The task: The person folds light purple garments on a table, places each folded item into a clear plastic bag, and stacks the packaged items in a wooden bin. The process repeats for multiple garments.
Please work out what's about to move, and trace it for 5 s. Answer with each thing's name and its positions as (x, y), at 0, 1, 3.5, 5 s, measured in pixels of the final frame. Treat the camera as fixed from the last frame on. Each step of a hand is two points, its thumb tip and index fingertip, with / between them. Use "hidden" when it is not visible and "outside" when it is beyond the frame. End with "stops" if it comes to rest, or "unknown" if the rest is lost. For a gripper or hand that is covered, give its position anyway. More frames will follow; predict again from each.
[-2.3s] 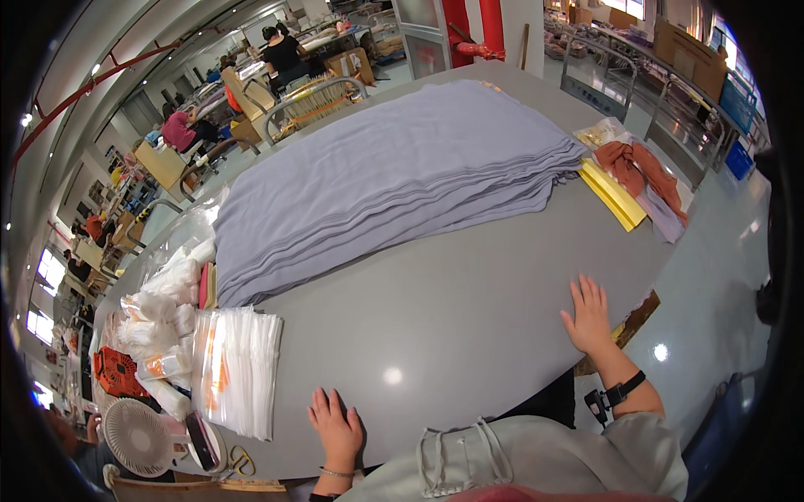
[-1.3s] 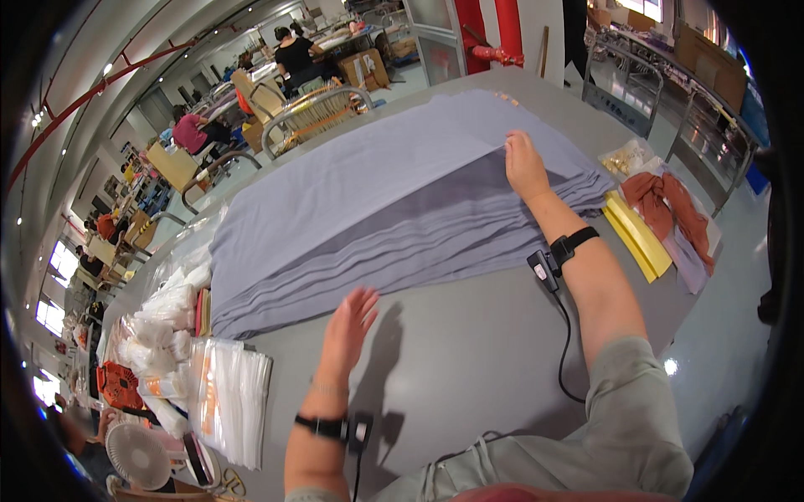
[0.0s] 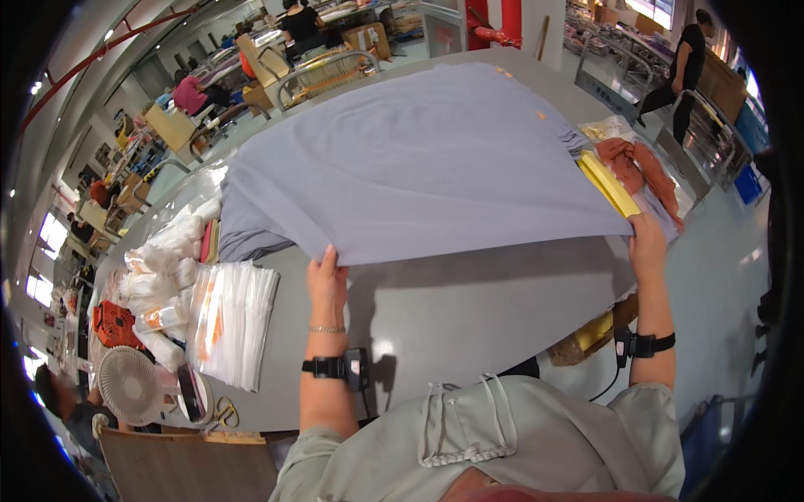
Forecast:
light purple garment: (415, 173) (386, 187) (341, 123) (417, 295)
left hand: (329, 248)/(330, 240) (237, 210)/(239, 208) (67, 248)/(69, 228) (292, 333)/(289, 338)
right hand: (631, 233)/(630, 222) (672, 214)/(670, 203) (713, 108)/(709, 87) (553, 269)/(553, 265)

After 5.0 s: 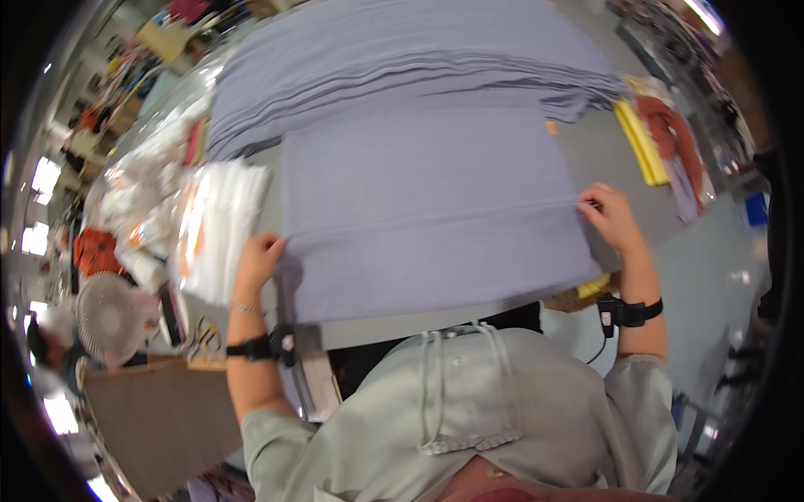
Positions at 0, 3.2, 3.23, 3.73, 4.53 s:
light purple garment: (427, 207) (447, 243) (448, 241) (435, 207) (449, 233)
left hand: (282, 241)/(279, 247) (263, 363)/(262, 360) (261, 355)/(262, 354) (280, 236)/(278, 253) (260, 321)/(261, 319)
right hand: (581, 207)/(582, 204) (627, 292)/(623, 282) (622, 282)/(619, 272) (563, 188)/(567, 186) (608, 229)/(605, 224)

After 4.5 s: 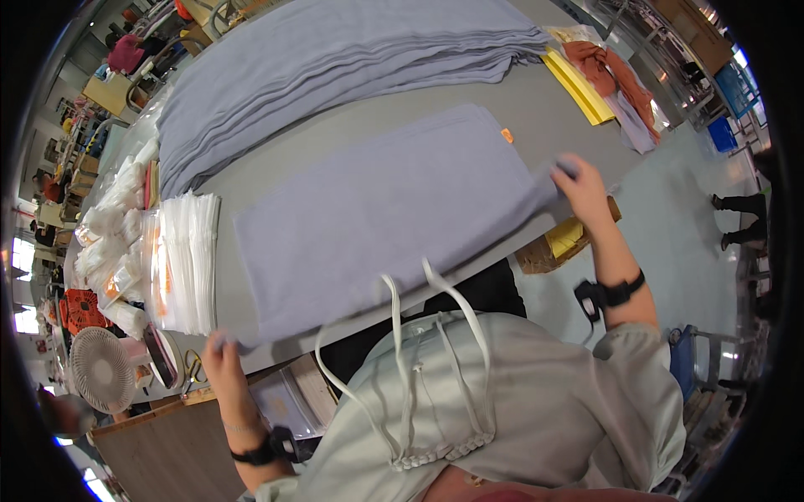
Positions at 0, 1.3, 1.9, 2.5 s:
light purple garment: (387, 213) (399, 185) (356, 206) (336, 219)
left hand: (235, 340)/(236, 338) (345, 215)/(331, 195) (298, 222)/(305, 230) (275, 252)/(276, 251)
right hand: (556, 174)/(552, 171) (501, 92)/(492, 81) (380, 209)/(368, 173) (374, 219)/(369, 178)

